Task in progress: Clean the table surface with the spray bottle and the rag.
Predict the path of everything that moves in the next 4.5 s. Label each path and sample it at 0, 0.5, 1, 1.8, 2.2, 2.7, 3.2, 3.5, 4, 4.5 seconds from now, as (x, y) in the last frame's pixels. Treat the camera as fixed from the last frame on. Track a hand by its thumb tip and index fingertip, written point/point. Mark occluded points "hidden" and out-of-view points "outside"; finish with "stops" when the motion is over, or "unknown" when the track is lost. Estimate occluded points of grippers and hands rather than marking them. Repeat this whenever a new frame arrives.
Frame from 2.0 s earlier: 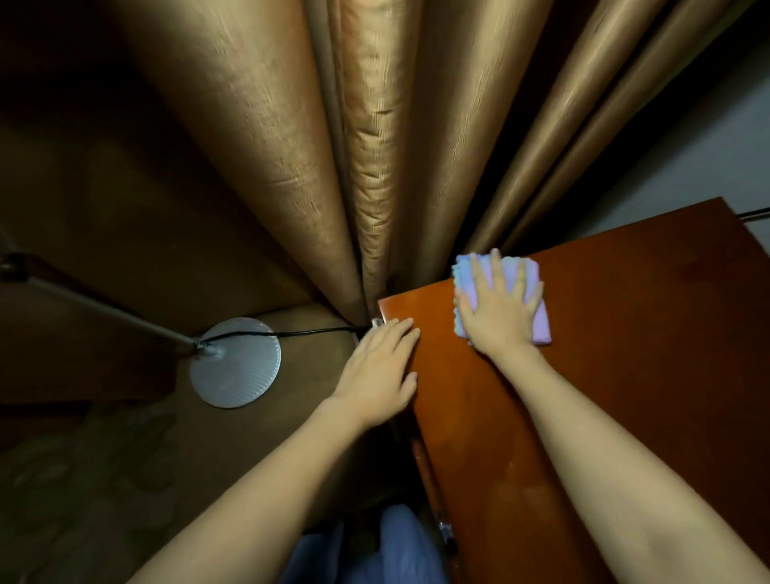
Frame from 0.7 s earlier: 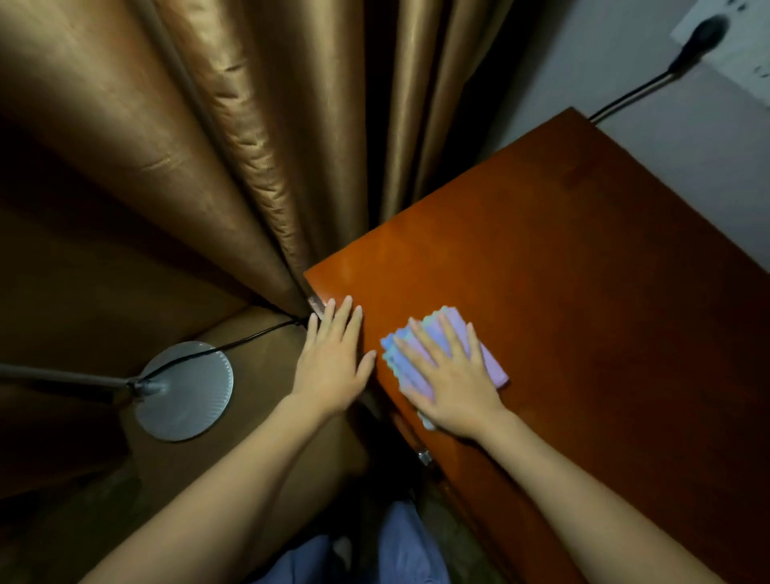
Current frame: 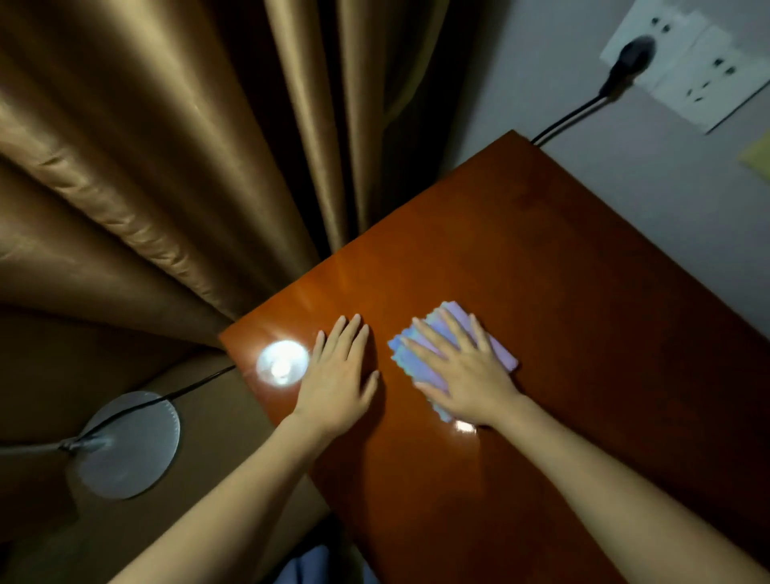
folded purple and blue rag: (452, 358) (492, 321) (516, 249) (577, 262) (564, 217) (637, 253) (671, 306) (583, 296) (609, 323) (610, 394)
left hand: (386, 359)/(372, 309) (434, 317)/(415, 275) (463, 284)/(448, 241) (492, 255)/(479, 214) (503, 267)/(491, 223) (536, 291)/(525, 246) (534, 308)/(525, 262) (510, 318)/(505, 273) (497, 356)/(486, 310) (438, 393)/(432, 340)
right hand: (423, 363)/(419, 323) (459, 339)/(450, 297) (483, 258)/(484, 223) (548, 261)/(546, 233) (526, 215)/(535, 184) (594, 236)/(614, 208) (622, 286)/(636, 256) (542, 293)/(548, 258) (550, 308)/(571, 274) (563, 374)/(577, 335)

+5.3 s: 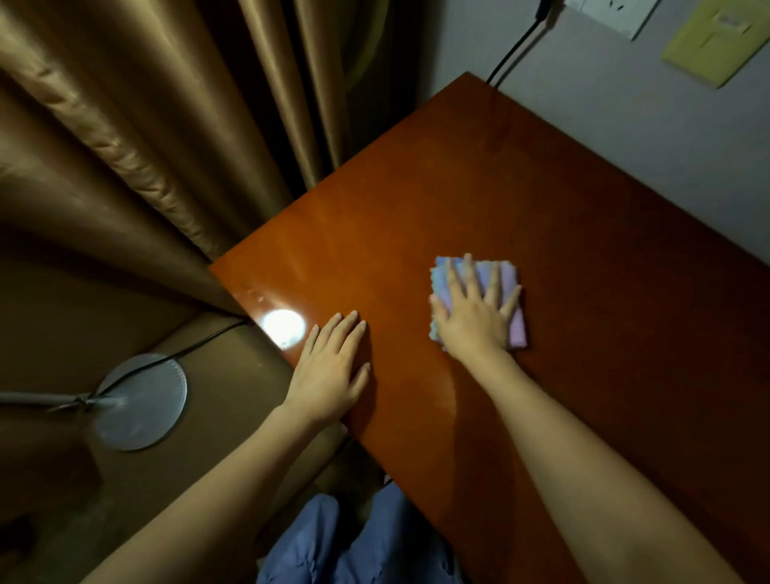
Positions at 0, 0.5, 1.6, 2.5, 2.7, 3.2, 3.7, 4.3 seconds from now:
folded purple and blue rag: (478, 302) (516, 366) (501, 474) (611, 308) (570, 278) (655, 241) (676, 238) (739, 285)
left hand: (372, 354)/(363, 308) (358, 384)/(353, 333) (427, 397)/(427, 346) (489, 324)/(484, 280) (500, 304)/(495, 261) (534, 267)/(529, 226) (546, 242)/(538, 204) (612, 268)/(608, 227)
right hand: (431, 291)/(446, 257) (462, 350)/(475, 312) (461, 481)/(458, 431) (557, 286)/(576, 254) (527, 278)/(538, 241) (611, 225)/(631, 196) (632, 223)/(643, 199) (697, 264)/(712, 240)

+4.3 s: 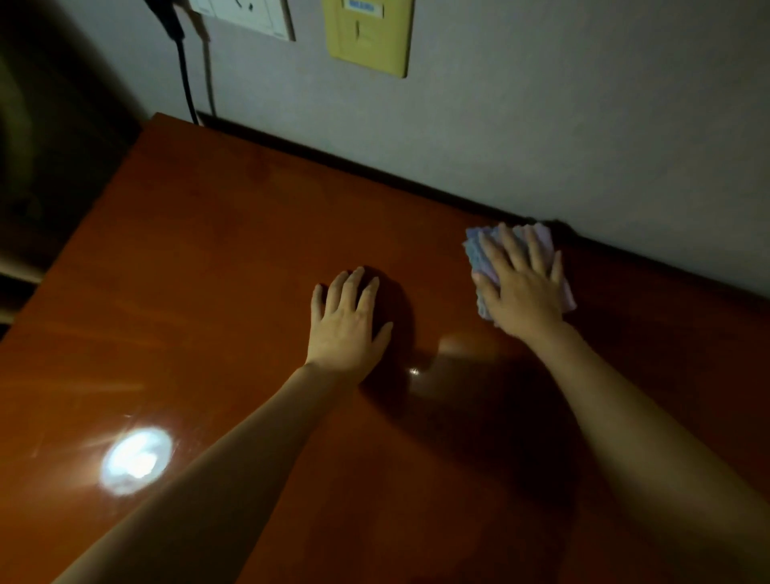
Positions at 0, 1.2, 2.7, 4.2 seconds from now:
folded purple and blue rag: (517, 272) (464, 470) outside (550, 382)
left hand: (391, 314)/(373, 265) (345, 445)/(333, 385) outside (435, 436)/(416, 378)
right hand: (474, 265)/(483, 229) (427, 486)/(424, 423) outside (492, 367)/(514, 321)

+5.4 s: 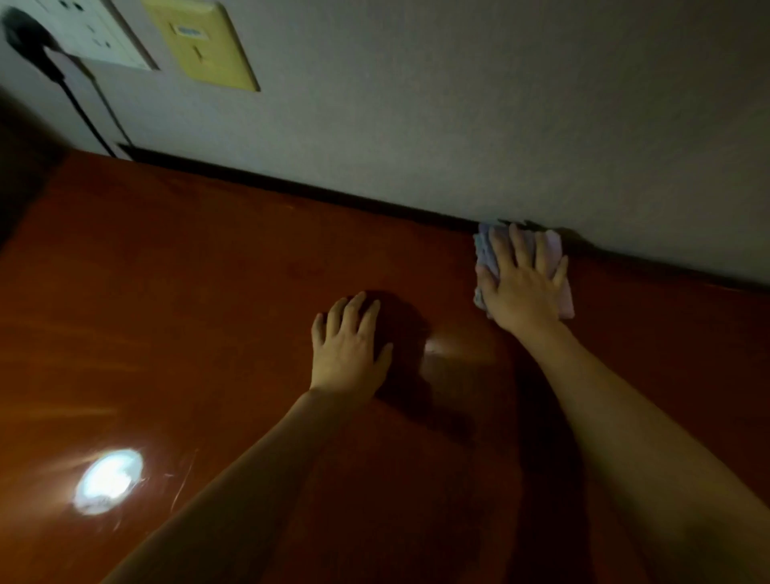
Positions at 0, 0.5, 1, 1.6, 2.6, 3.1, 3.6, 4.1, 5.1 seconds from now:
folded purple and blue rag: (522, 272) (521, 376) (458, 411) (439, 517) outside (479, 580) (593, 489) (594, 473) (521, 281)
left hand: (391, 334)/(374, 288) (397, 362)/(381, 313) (388, 434)/(378, 379) (339, 577)/(336, 504) outside outside/(354, 540) (427, 498)/(411, 437) (437, 439)/(413, 384) (441, 363)/(421, 316)
right hand: (477, 259)/(492, 225) (482, 382)/(480, 339) (414, 435)/(419, 380) (384, 529)/(400, 469) outside outside/(433, 518) (531, 465)/(548, 413) (546, 480)/(537, 431) (478, 284)/(482, 245)

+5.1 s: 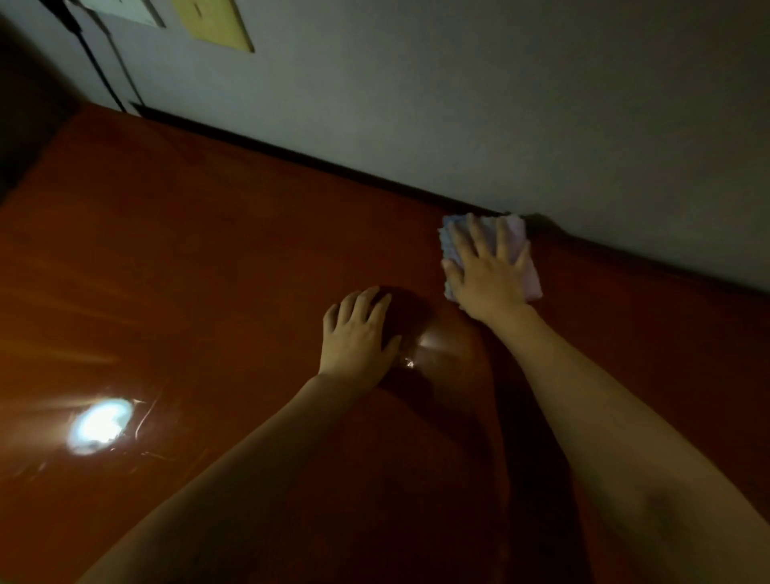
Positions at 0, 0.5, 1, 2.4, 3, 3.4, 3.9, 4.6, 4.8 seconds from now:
folded purple and blue rag: (488, 258) (635, 312) (588, 460) outside outside outside outside (689, 465) (613, 399)
left hand: (400, 326)/(387, 281) (477, 331)/(466, 285) (466, 395)/(456, 345) outside outside outside/(448, 579) (505, 547)/(494, 479) (531, 457)/(516, 397) (525, 436)/(509, 378)
right hand: (447, 257)/(455, 220) (586, 291)/(608, 260) (539, 464)/(535, 418) outside outside outside/(572, 562) outside/(595, 530) (641, 449)/(638, 402) (565, 387)/(573, 343)

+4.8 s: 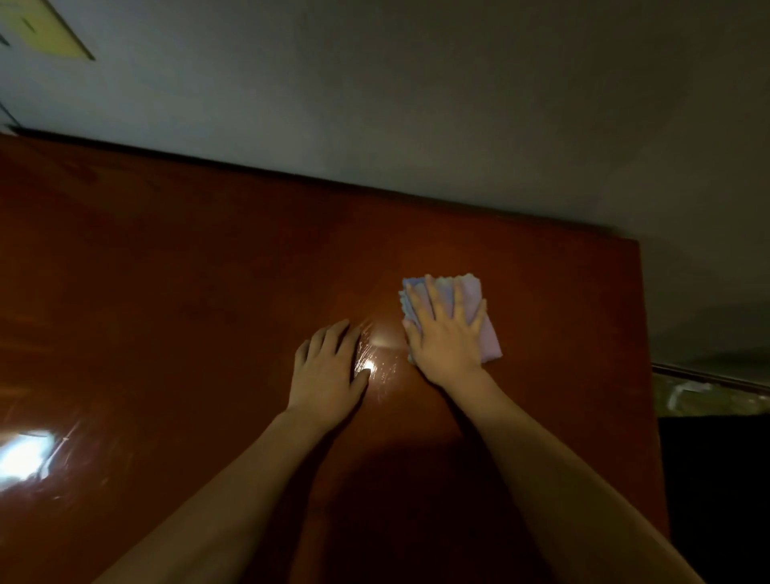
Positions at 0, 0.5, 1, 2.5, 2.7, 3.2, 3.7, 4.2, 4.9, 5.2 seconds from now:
folded purple and blue rag: (448, 319) (502, 278) (485, 286) (560, 466) (514, 442) outside outside (499, 508) (522, 374) (604, 314)
left hand: (370, 359)/(356, 314) (381, 315)/(366, 275) (401, 292)/(387, 254) (376, 443)/(369, 390) (350, 491)/(344, 434) outside/(309, 534) outside/(343, 515) (416, 500)/(400, 443) (462, 372)/(442, 335) (481, 336)/(460, 297)
right hand: (407, 315)/(413, 279) (460, 266)/(466, 236) (450, 289)/(444, 256) (509, 452)/(513, 410) (459, 424)/(478, 384) outside/(483, 554) outside (455, 509)/(454, 455) (494, 387)/(485, 355) (566, 298)/(570, 267)

